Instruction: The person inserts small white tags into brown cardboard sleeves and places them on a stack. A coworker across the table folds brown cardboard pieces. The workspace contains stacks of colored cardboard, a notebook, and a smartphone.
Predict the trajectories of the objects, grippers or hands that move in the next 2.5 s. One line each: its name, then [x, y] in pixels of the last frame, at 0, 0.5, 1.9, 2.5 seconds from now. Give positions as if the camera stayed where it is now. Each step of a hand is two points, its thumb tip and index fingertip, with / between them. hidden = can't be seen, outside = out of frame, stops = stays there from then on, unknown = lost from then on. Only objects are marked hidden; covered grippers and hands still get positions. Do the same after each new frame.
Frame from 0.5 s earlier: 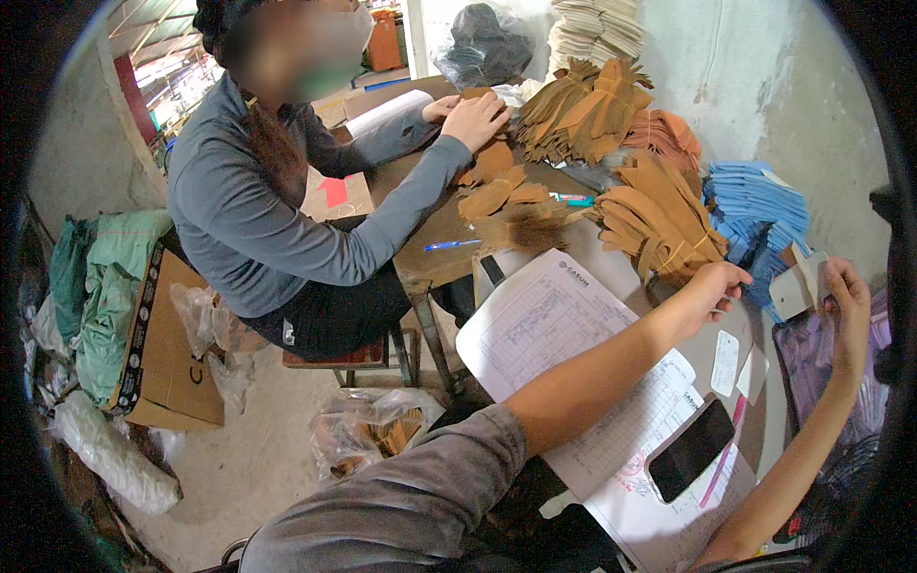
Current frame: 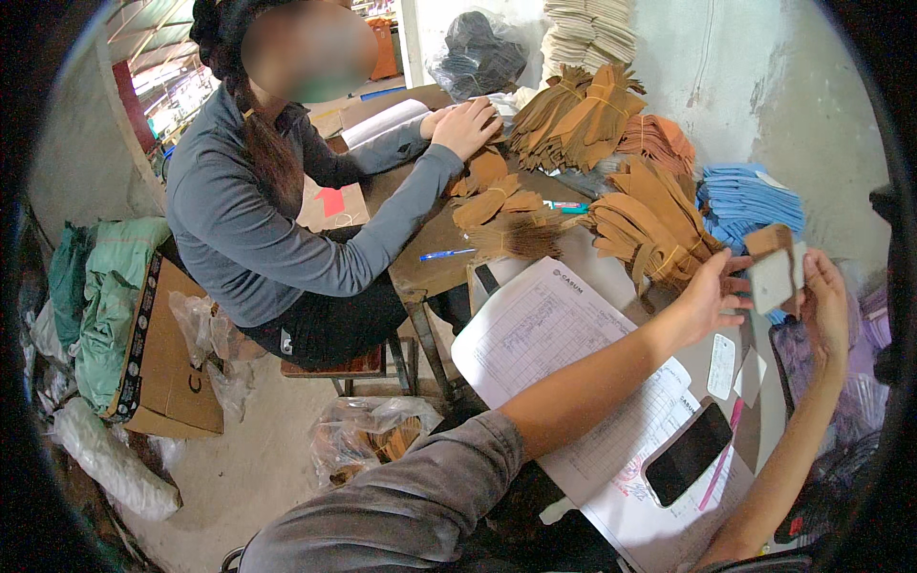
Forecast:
brown cardboard sleeve with white tag: [775, 272] [732, 272] [733, 278] [732, 283]
left hand: [726, 251]/[752, 263] [709, 234]/[750, 241] [714, 235]/[753, 252] [709, 229]/[753, 251]
right hand: [808, 256]/[796, 256] [761, 258]/[752, 262] [758, 274]/[752, 275] [759, 275]/[758, 283]

